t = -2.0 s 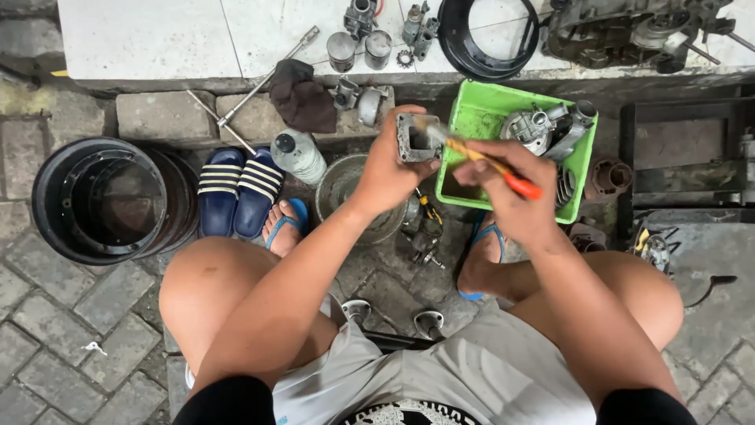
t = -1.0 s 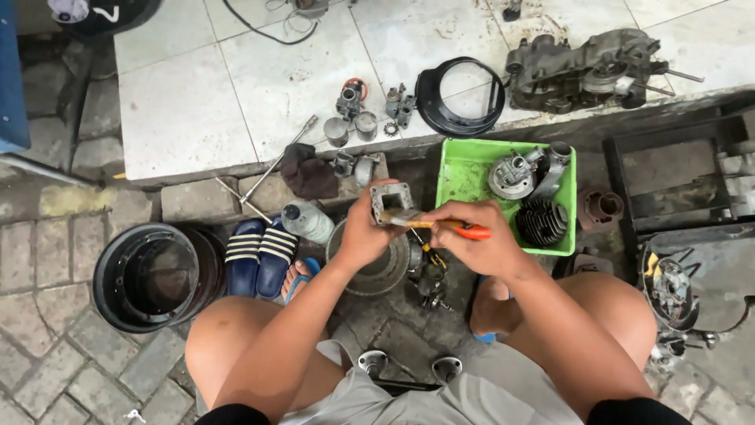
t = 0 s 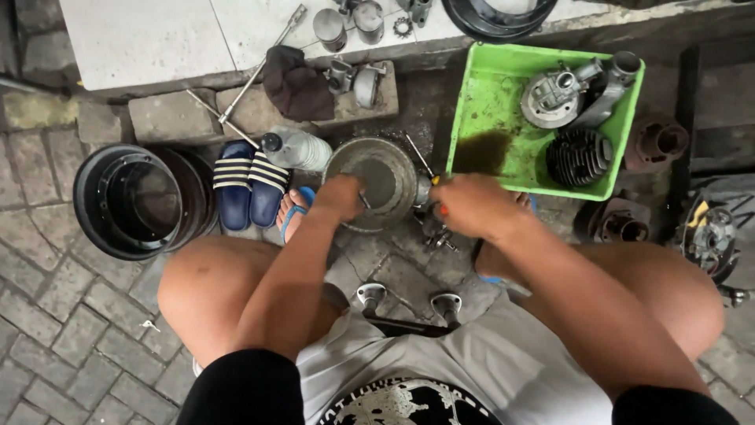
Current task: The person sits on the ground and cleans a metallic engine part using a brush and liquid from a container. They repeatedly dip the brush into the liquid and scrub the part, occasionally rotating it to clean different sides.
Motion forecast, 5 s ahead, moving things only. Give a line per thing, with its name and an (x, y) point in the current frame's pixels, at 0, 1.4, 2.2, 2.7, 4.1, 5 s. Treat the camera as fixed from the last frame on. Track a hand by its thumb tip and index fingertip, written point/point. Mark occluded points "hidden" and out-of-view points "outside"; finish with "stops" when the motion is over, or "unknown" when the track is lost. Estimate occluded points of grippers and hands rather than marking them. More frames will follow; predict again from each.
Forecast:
orange-handled paintbrush: (441, 210) (381, 201) (373, 196) (436, 138) (538, 134) (504, 161)
square metal flanged part: (361, 201) (356, 123) (312, 58) stops
silver carburetor body: (560, 86) (560, 86) (560, 86) (560, 86) (536, 97) (491, 130)
left hand: (360, 200)/(359, 195) (350, 137)/(341, 109) (316, 111)/(300, 90) (414, 137)/(424, 120) (551, 117)/(526, 95) (498, 133)/(483, 121)
right hand: (444, 216)/(444, 212) (382, 201)/(387, 204) (377, 206)/(377, 206) (428, 129)/(425, 143) (533, 116)/(531, 115) (506, 144)/(500, 140)

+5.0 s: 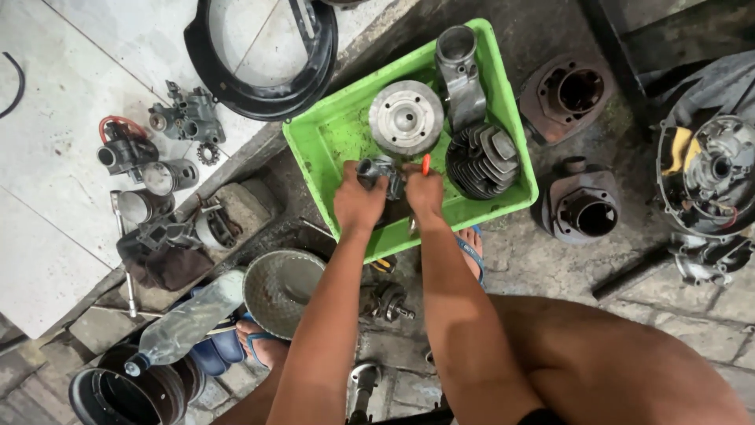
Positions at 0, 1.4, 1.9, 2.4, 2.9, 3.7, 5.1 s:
orange-handled paintbrush: (421, 187) (314, 307) (246, 336) outside outside (206, 362) outside
silver carburetor body: (380, 175) (301, 307) (281, 315) (164, 422) (166, 401) (165, 367) (156, 390)
left hand: (385, 178)/(365, 172) (277, 309)/(295, 302) (254, 311)/(263, 296) outside/(176, 395) outside/(186, 379) (192, 392)/(143, 365) (205, 395)/(103, 399)
right hand: (412, 170)/(406, 165) (309, 321)/(315, 306) (232, 335)/(246, 337) outside outside (195, 362)/(191, 363) outside

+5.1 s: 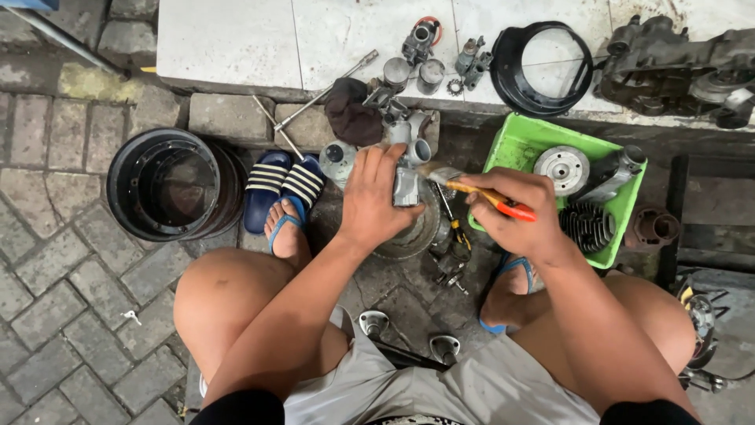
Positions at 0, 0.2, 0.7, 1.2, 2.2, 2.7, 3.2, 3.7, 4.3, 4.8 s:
orange-handled paintbrush: (474, 191) (475, 194) (467, 196) (458, 212) (459, 200) (454, 198) (460, 203) (448, 210) (447, 217) (452, 207)
left hand: (417, 207)/(404, 147) (416, 211)/(401, 150) (412, 209)/(400, 153) (408, 203)/(391, 150) (411, 205)/(394, 149) (410, 206)/(399, 151) (409, 203)/(389, 145) (408, 204)/(388, 144) (395, 202)/(391, 147) (410, 205)/(392, 150)
right hand: (473, 190)/(461, 182) (471, 194)/(457, 184) (464, 197)/(451, 189) (453, 213)/(443, 206) (456, 198)/(445, 192) (459, 197)/(446, 192) (454, 203)/(446, 194) (445, 221)/(435, 210) (444, 229)/(433, 216) (452, 211)/(442, 204)

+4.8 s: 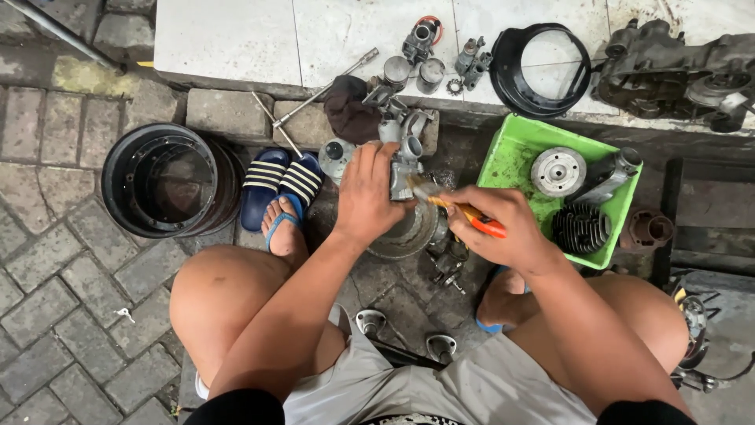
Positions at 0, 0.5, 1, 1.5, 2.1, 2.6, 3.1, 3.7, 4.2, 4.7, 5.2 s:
orange-handled paintbrush: (455, 205) (456, 199) (457, 197) (486, 184) (483, 183) (474, 193) (478, 178) (465, 186) (435, 212) (456, 223) (412, 224)
silver carburetor body: (405, 169) (406, 173) (402, 171) (407, 173) (406, 171) (402, 170) (404, 169) (402, 171) (408, 168) (401, 175) (377, 183)
left hand: (411, 204)/(396, 147) (414, 203)/(401, 152) (412, 204)/(397, 150) (417, 202)/(400, 147) (413, 200)/(399, 147) (414, 200)/(394, 146) (414, 184)/(398, 146) (396, 160)/(395, 146) (386, 144)/(394, 154) (393, 150)/(385, 157) (397, 198)/(376, 177)
right hand: (455, 210)/(446, 202) (458, 196)/(447, 193) (459, 194)/(449, 188) (473, 185)/(466, 178) (478, 179)/(470, 175) (468, 193)/(458, 189) (469, 178)/(460, 169) (457, 187)/(449, 176) (429, 217)/(423, 206) (446, 228)/(444, 220) (403, 227)/(404, 218)

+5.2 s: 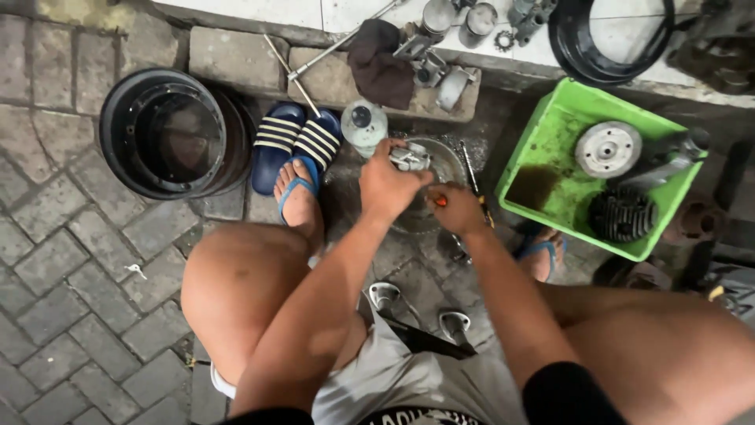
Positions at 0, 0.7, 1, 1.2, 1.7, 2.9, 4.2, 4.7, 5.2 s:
orange-handled paintbrush: (438, 198) (476, 176) (539, 175) (529, 200) (503, 194) (498, 205) (506, 182) (507, 176) (516, 183)
silver carburetor body: (409, 158) (421, 161) (428, 165) (439, 168) (448, 165) (451, 161) stops
left hand: (431, 178)/(408, 151) (438, 179)/(412, 147) (455, 189)/(423, 152) (459, 193)/(432, 155) (452, 188)/(434, 146) (458, 181)/(442, 131) (460, 188)/(446, 140) (457, 193)/(448, 141) (453, 186)/(452, 138)
right hand: (428, 201)/(429, 191) (473, 177)/(465, 176) (542, 176)/(528, 163) (522, 200)/(513, 186) (500, 193)/(489, 184) (491, 205)/(487, 193) (500, 185)/(491, 180) (505, 173)/(498, 169) (518, 177)/(505, 183)

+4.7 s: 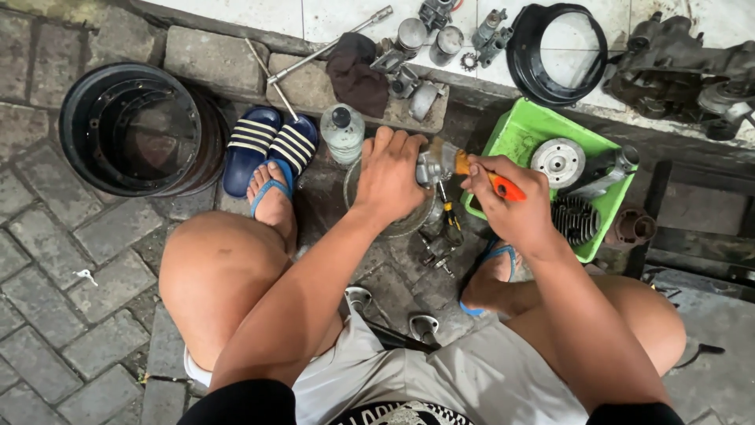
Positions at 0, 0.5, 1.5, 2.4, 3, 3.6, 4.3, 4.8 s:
orange-handled paintbrush: (474, 171) (482, 177) (470, 182) (476, 179) (476, 169) (511, 154) (487, 169) (489, 171)
silver carburetor body: (428, 165) (426, 164) (429, 156) (424, 163) (423, 173) (432, 164) (426, 166) (420, 150)
left hand: (428, 191)/(420, 143) (425, 185)/(424, 139) (426, 188)/(423, 133) (427, 188)/(419, 136) (404, 164)/(421, 98) (400, 158)/(441, 114) (415, 167)/(430, 111) (432, 175)/(417, 127)
right hand: (472, 168)/(466, 165) (483, 171)/(472, 177) (464, 178)/(455, 176) (472, 184)/(469, 177) (475, 165)/(464, 163) (514, 149)/(503, 149) (480, 169)/(473, 165) (481, 169)/(475, 174)

